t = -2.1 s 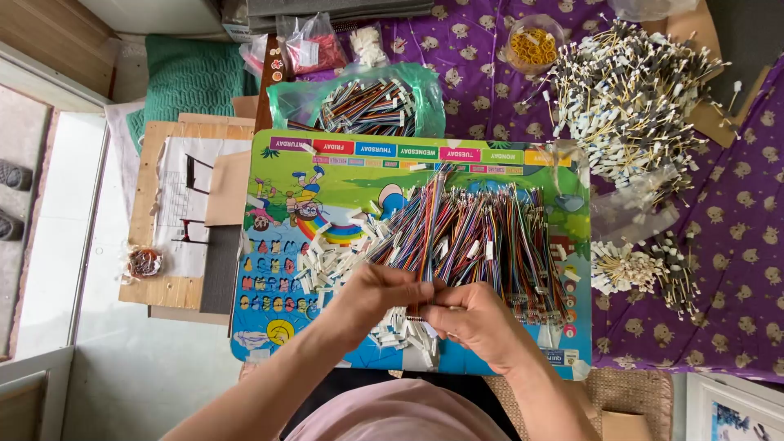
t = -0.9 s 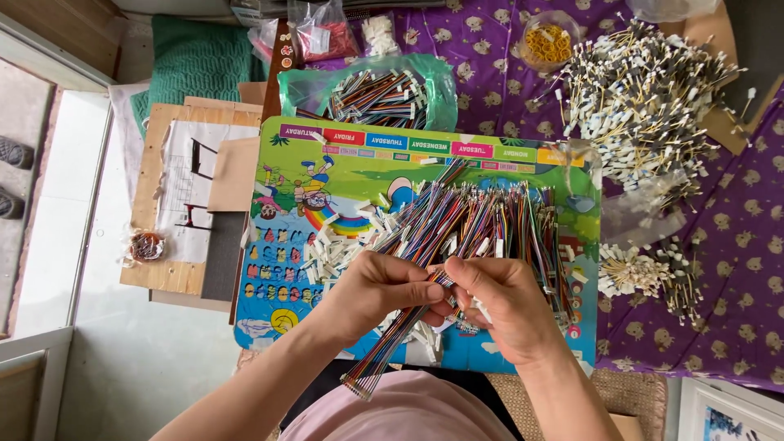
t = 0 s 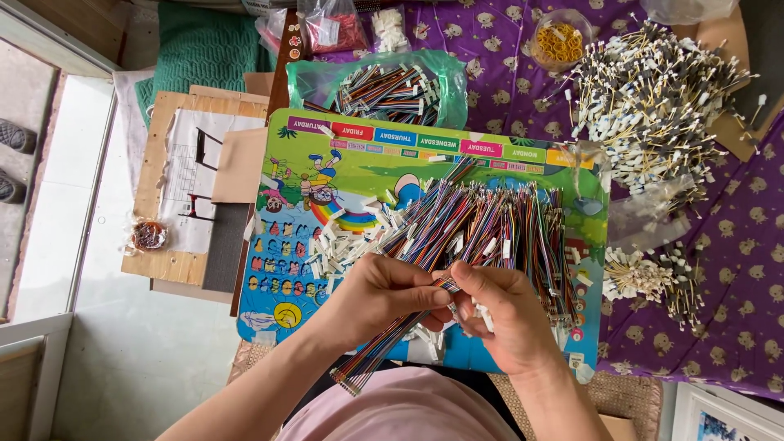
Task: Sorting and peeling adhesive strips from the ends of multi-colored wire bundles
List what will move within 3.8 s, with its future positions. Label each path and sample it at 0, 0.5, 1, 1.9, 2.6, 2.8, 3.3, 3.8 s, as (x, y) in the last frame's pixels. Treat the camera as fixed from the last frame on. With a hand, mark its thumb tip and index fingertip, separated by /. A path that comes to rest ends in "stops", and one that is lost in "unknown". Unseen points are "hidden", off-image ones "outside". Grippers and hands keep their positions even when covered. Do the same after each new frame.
multi-colored wire bundle: (392, 336) (393, 326) (393, 318) (366, 321) (363, 323) (359, 322) stops
handful of white plastic connectors: (483, 315) (487, 291) (463, 297) (489, 310) (485, 314) (483, 314) (479, 304) (467, 316)
left hand: (447, 299)/(453, 304) (428, 288)/(437, 304) (439, 287)/(446, 296) (428, 326)/(428, 332) (423, 325)/(413, 338) (422, 323)/(416, 336) (423, 315)/(414, 330) (414, 317)/(408, 335)
right hand: (458, 271)/(449, 287) (495, 243)/(458, 247) (453, 272)/(443, 254) (455, 313)/(442, 295) (446, 316)/(438, 304) (440, 314)/(436, 303) (436, 308)/(436, 299) (423, 322)/(418, 314)

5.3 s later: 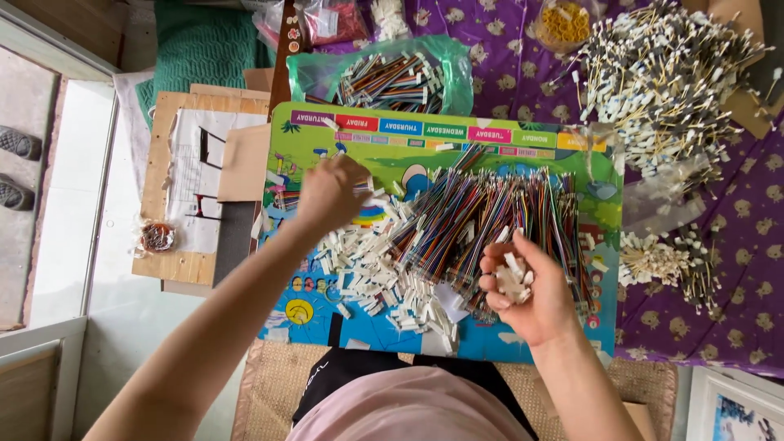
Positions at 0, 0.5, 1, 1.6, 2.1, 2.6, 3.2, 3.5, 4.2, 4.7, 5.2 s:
multi-colored wire bundle: hidden (434, 217) (454, 247) (455, 244) (433, 274) (421, 330) (396, 319) (398, 335) (386, 320) (370, 326) (370, 323)
handful of white plastic connectors: (513, 278) hidden hidden hidden hidden hidden (493, 299) (476, 323) (488, 328) (486, 331) (498, 338)
left hand: (371, 190)/(365, 186) (416, 265)/(411, 265) (447, 288)/(455, 297) (470, 291)/(468, 315) (428, 210)/(447, 209) (476, 300)/(470, 313) (441, 284)/(448, 294) (448, 319)/(460, 331) (443, 318)/(448, 330) (429, 329)/(431, 339) (430, 331)/(429, 344)
right hand: (512, 234)/(488, 246) (420, 243)/(411, 271) (454, 311)/(461, 324) (461, 312)/(470, 338) (444, 348)/(475, 378) (472, 264)/(466, 285) (489, 277)/(451, 260) (449, 296)/(435, 276) (458, 317)/(453, 288) (461, 313)/(448, 303) (464, 329)/(456, 311)

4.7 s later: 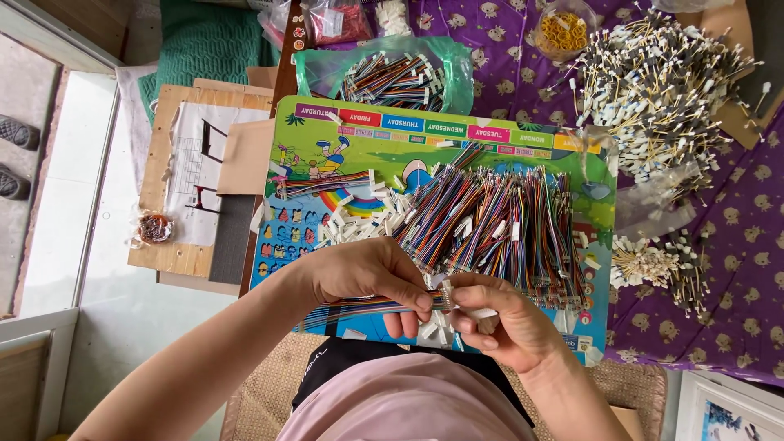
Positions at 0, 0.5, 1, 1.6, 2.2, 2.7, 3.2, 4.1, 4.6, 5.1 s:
multi-colored wire bundle: (370, 306) (370, 304) (366, 306) (367, 307) (378, 316) (379, 323) (380, 325) (371, 312) (367, 318) (364, 325)
left hand: (428, 306)/(429, 319) (428, 309)/(427, 323) (429, 313)/(420, 322) (431, 300)/(428, 312) (443, 300)/(442, 313) (442, 297)/(452, 298) (444, 293)/(448, 303) (430, 311)/(431, 322) (429, 321)/(428, 335) (433, 318)/(423, 334)
right hand: (458, 298)/(445, 288) (461, 312)/(453, 295) (456, 307)/(449, 297) (452, 298)/(450, 288) (456, 280)/(458, 274) (447, 279)/(434, 268) (449, 279)/(434, 274) (459, 308)/(451, 295) (458, 321)/(450, 306) (448, 313)/(448, 301)

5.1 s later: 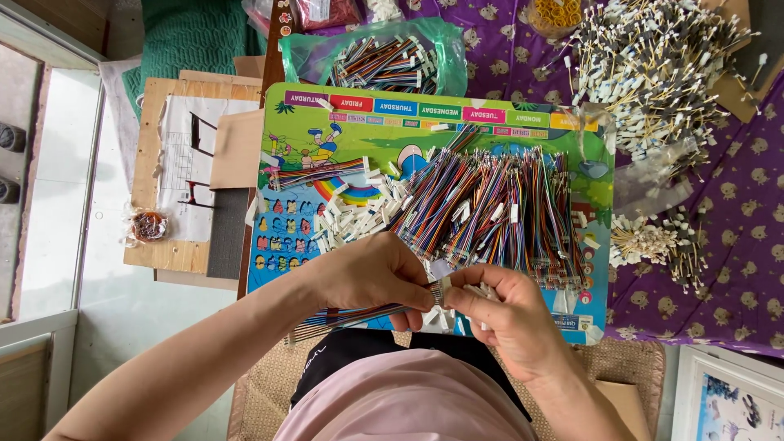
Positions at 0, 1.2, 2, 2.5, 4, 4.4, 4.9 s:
multi-colored wire bundle: (364, 314) (369, 292) (361, 290) (325, 168) stops
multi-colored wire bundle: hidden hidden hidden hidden (421, 246) (427, 290) (422, 302)
handful of white plastic connectors: (483, 295) (470, 291) (496, 285) (509, 282) hidden hidden hidden
left hand: (434, 304)/(424, 320) (420, 300)/(406, 321) (416, 287)/(397, 304) (431, 252)/(407, 240) (417, 180)/(435, 180) (477, 258)/(472, 272) (474, 270)/(466, 280)
right hand: (448, 298)/(449, 287) (436, 296)/(437, 286) (433, 293)/(430, 286) (503, 247)/(486, 239) (425, 311)/(459, 352) (475, 233)/(462, 252) (474, 244)/(458, 247)

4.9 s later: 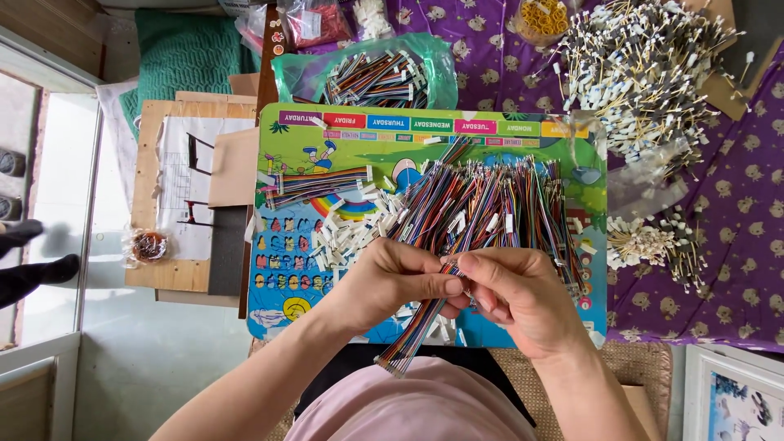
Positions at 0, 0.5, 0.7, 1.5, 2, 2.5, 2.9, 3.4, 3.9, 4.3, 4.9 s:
multi-colored wire bundle: (420, 321) (408, 323) (404, 310) (409, 325) (391, 319) (386, 313) (379, 312) (383, 304) (383, 289) (373, 290) (323, 142)
handful of white plastic connectors: hidden hidden (491, 302) (498, 305) (502, 308) (501, 301) (495, 300) (487, 306) (486, 293) (469, 295) (492, 300)
left hand: (469, 289)/(462, 299) (461, 283)/(466, 296) (447, 278)/(452, 285) (452, 311)/(454, 326) (445, 317)/(446, 327) (443, 314)/(436, 326) (440, 311)/(433, 326) (431, 308)/(421, 330) (433, 294)/(413, 311) (424, 298)/(407, 315) (428, 261)/(405, 251)
right hand: (469, 261)/(453, 264) (463, 263)/(454, 263) (477, 258)/(450, 258) (458, 305)/(448, 288) (473, 311)/(462, 297) (467, 310)/(463, 299) (454, 307)/(454, 303) (447, 312)/(447, 308) (453, 295)/(450, 282) (436, 301)/(434, 288) (480, 261)/(463, 266)

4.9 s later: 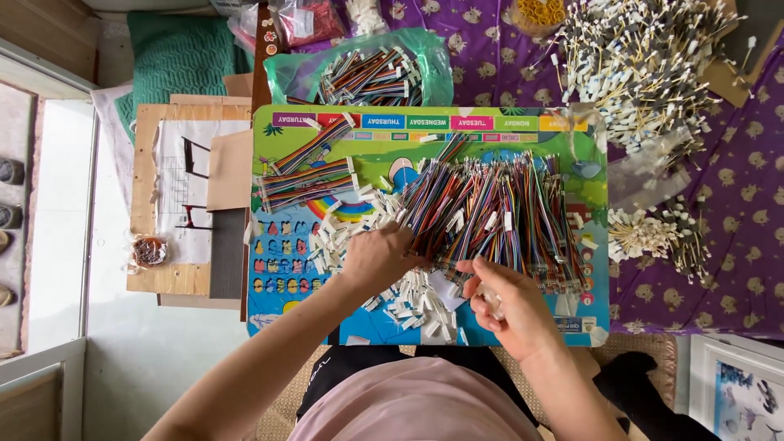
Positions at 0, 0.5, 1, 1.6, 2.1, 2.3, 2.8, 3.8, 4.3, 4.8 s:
multi-colored wire bundle: hidden (422, 224) (425, 238) (434, 235) (409, 310) (420, 325) (418, 331) (408, 326) (406, 316) (396, 332)
handful of white plastic connectors: (491, 300) (478, 313) (462, 330) hidden hidden hidden hidden hidden (499, 291) (498, 283)
left hand: (427, 262)/(403, 251) (410, 266)/(403, 288) (425, 278)/(420, 285) (444, 274)/(456, 276) (441, 251)/(449, 265) (475, 284)/(470, 298) (458, 296)/(460, 308) (457, 291)/(459, 294) (448, 281)/(455, 295) (453, 311)/(454, 329)
right hand: (478, 261)/(461, 266) (417, 285)/(413, 291) (444, 298)/(460, 329) (433, 308)/(444, 336) (465, 318)/(453, 320) (479, 263)/(464, 267) (472, 264)/(455, 264) (465, 263)/(439, 264) (494, 270)/(461, 249) (464, 287)/(456, 264)

